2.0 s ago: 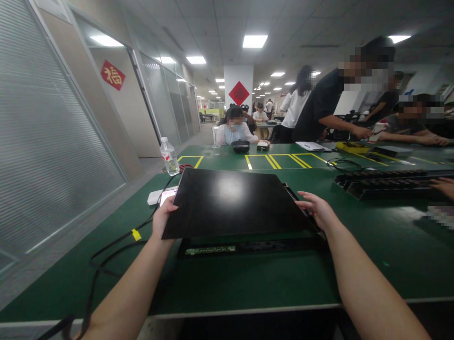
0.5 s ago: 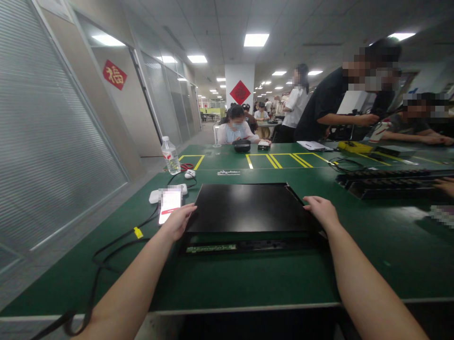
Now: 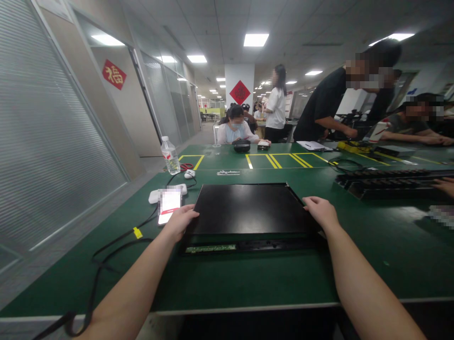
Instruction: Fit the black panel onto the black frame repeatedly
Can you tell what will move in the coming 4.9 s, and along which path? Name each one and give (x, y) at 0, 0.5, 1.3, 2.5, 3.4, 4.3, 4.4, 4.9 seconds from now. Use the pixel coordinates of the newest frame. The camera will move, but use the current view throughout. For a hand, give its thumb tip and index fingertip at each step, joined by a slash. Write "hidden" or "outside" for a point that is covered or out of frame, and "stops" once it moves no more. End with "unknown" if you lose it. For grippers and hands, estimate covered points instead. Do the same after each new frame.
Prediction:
right hand: (304, 199)/(302, 202) (304, 204)/(302, 203) (307, 212)/(302, 203) (307, 211)/(301, 204) (306, 209)/(302, 205) stops

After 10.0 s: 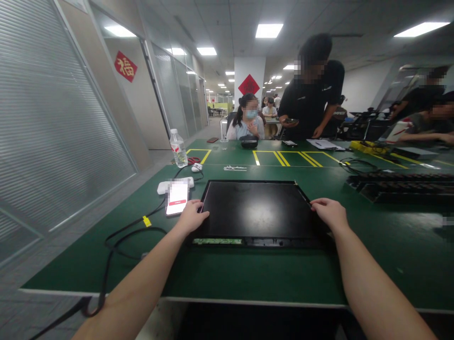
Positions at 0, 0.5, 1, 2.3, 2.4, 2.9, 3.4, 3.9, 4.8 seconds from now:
left hand: (207, 212)/(205, 207) (207, 212)/(206, 208) (208, 213)/(207, 207) (196, 210)/(202, 212) (197, 210)/(203, 211) (204, 203)/(203, 196) (203, 202)/(201, 194) (203, 200)/(202, 193) (208, 200)/(204, 193)

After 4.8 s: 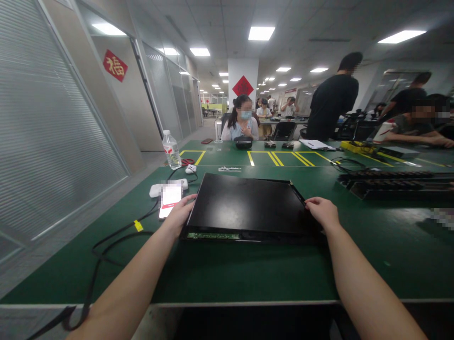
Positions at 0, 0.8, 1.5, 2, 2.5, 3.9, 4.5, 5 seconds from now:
flat black panel: (248, 203) (248, 203) (247, 199) (246, 195) (248, 192) hidden hidden (324, 186)
left hand: (202, 201)/(198, 195) (202, 201)/(201, 195) (204, 200)/(200, 191) (203, 201)/(199, 187) (187, 194)/(188, 184) (210, 217)/(212, 210) (212, 221)/(213, 215) (212, 221)/(213, 215)
right hand: (308, 205)/(305, 204) (308, 205)/(304, 204) (307, 205)/(303, 204) (308, 202)/(305, 202) (307, 193)/(303, 191) unknown

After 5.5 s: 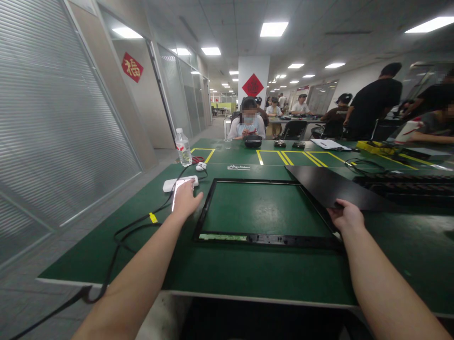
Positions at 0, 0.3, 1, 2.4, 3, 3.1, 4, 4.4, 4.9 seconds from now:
flat black panel: (335, 188) (335, 188) (335, 188) (336, 188) (332, 183) (318, 180) (253, 190) (246, 189) (244, 189)
left hand: (202, 193)/(198, 182) (195, 184)/(183, 172) (184, 198)/(175, 182) (209, 205)/(207, 194) (232, 208)/(230, 200) (227, 201)/(224, 196) (204, 193)/(203, 185) (198, 191)/(199, 182) (200, 192)/(201, 179)
right hand: (333, 201)/(339, 198) (333, 201)/(339, 198) (333, 202)/(339, 198) (334, 202)/(339, 199) (340, 196)/(346, 193) (342, 196)/(346, 192) (320, 196)/(314, 192) (310, 201)/(305, 196) (312, 200)/(312, 194)

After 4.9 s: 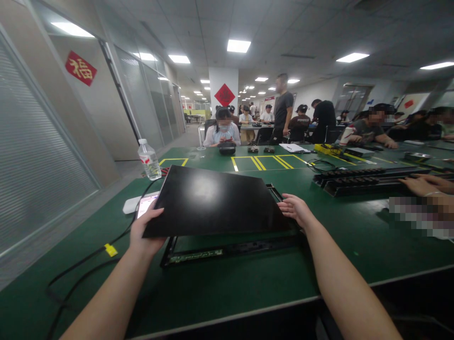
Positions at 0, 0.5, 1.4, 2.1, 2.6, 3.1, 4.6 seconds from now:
flat black panel: (218, 200) (222, 202) (230, 203) (229, 204) (230, 205) (232, 206) (233, 209)
left hand: (167, 210)/(169, 195) (173, 211)/(175, 194) (182, 213)/(184, 195) (182, 213)/(182, 198) (183, 214)/(182, 198) (186, 215)/(185, 199) (188, 218)/(187, 203)
right hand: (282, 202)/(282, 196) (284, 201)/(283, 197) (289, 201)/(287, 199) (288, 202)/(288, 200) (293, 200)/(295, 200) (294, 201)/(295, 201) (289, 203)/(289, 203)

